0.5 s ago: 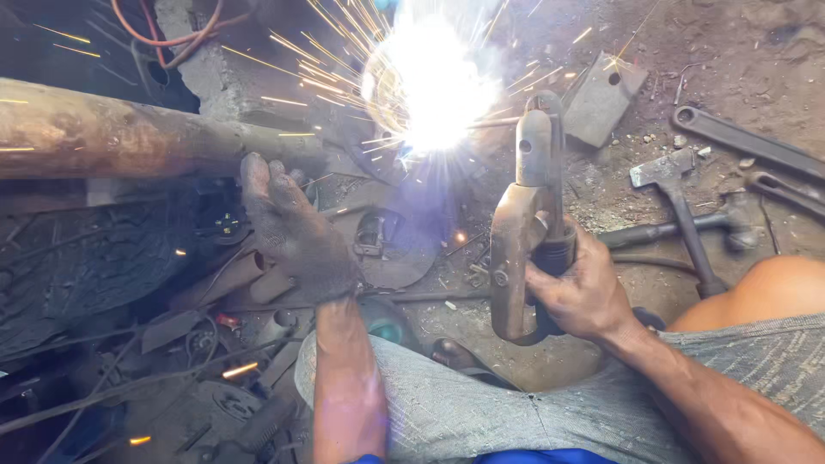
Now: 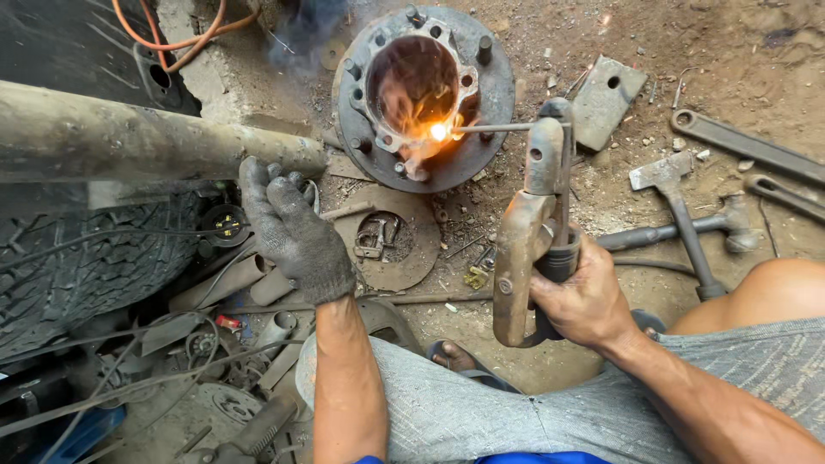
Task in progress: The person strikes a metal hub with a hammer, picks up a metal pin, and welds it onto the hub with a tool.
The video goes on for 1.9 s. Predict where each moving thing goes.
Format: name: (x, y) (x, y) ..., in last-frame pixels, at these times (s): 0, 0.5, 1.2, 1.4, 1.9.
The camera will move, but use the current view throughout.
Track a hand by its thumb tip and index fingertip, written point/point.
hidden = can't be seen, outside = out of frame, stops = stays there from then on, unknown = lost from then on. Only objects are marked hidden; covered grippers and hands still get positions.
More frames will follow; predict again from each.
welding electrode holder with rod and cable: (540, 224) (529, 229) outside outside outside
left hand: (264, 189)/(239, 176) (265, 192)/(245, 176) (204, 154)/(190, 139) (213, 172)/(200, 156) (127, 225)/(106, 201)
right hand: (522, 280)/(538, 262) (513, 277)/(528, 262) (757, 1)/(753, 25) (734, 29)/(750, 25) (716, 49)/(759, 16)

